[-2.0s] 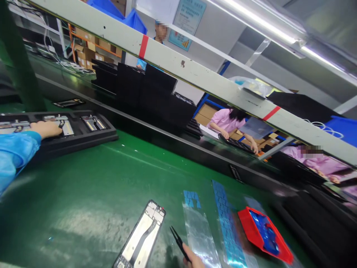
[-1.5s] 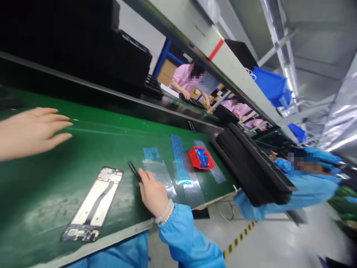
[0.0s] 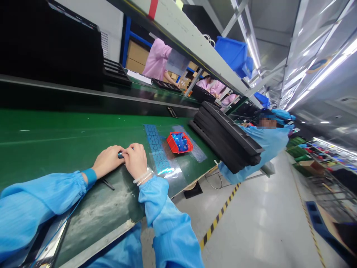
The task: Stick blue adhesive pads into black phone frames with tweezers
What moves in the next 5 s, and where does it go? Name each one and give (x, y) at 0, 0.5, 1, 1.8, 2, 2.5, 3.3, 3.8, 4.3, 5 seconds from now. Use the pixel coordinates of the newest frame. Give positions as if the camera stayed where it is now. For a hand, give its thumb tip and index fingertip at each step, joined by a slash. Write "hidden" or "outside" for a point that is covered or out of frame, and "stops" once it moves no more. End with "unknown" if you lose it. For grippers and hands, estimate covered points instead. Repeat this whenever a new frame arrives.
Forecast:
black phone frame with flex cable: (47, 242) (47, 242) (47, 242) (47, 242) (47, 242) (63, 229) (60, 249) stops
blue adhesive pad: (120, 155) (119, 191) (68, 209) (49, 221) (55, 216) (111, 178) (73, 205) (69, 208) stops
left hand: (128, 157)/(125, 153) (118, 183)/(122, 187) (60, 198)/(71, 205) (32, 218)/(49, 218) (39, 221)/(46, 204) (68, 227)/(39, 193) (66, 210)/(72, 197) (64, 213)/(73, 198) (65, 213)/(73, 198) (68, 213)/(73, 198)
right hand: (124, 153)/(122, 154) (125, 183)/(119, 185) (75, 210)/(76, 210) (54, 222)/(56, 226) (64, 217)/(64, 225) (77, 217)/(106, 183) (83, 204)/(80, 209) (75, 206)/(75, 211) stops

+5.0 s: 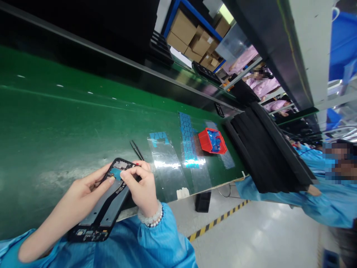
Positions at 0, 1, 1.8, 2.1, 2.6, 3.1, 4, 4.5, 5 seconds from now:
black phone frame with flex cable: (103, 203) (105, 204) (113, 204) (114, 204) (114, 206) (114, 207) (104, 217) (103, 217) (96, 224)
blue adhesive pad: (115, 173) (116, 177) (116, 180) (118, 179) (120, 181) (120, 182) (119, 181) (116, 181) (112, 180)
left hand: (116, 177)/(115, 163) (116, 173)/(112, 170) (112, 181)/(112, 171) (112, 178)/(116, 170) stops
right hand: (121, 173)/(120, 176) (120, 176)/(119, 180) (122, 180)/(139, 166) (123, 181)/(131, 165) (127, 184)/(132, 167) (130, 185)/(132, 168) (116, 183)/(123, 172) (117, 186)/(125, 179) (117, 183)/(112, 180)

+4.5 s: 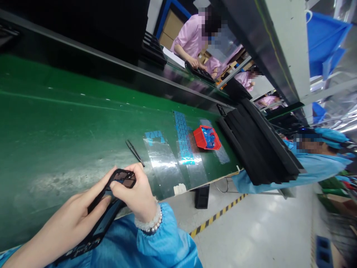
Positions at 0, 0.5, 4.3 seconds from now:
black phone frame with flex cable: (102, 214) (95, 221) (101, 217)
left hand: (112, 196)/(114, 168) (112, 184)/(111, 165) (112, 192)/(111, 173)
right hand: (114, 184)/(122, 177) (113, 180)/(109, 178) (126, 189)/(119, 175)

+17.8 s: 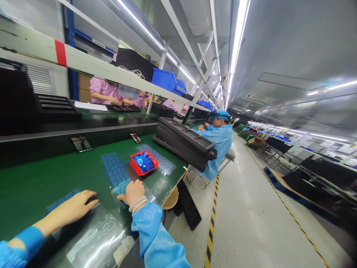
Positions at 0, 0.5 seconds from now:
left hand: (100, 197)/(98, 195) (114, 168)/(113, 170)

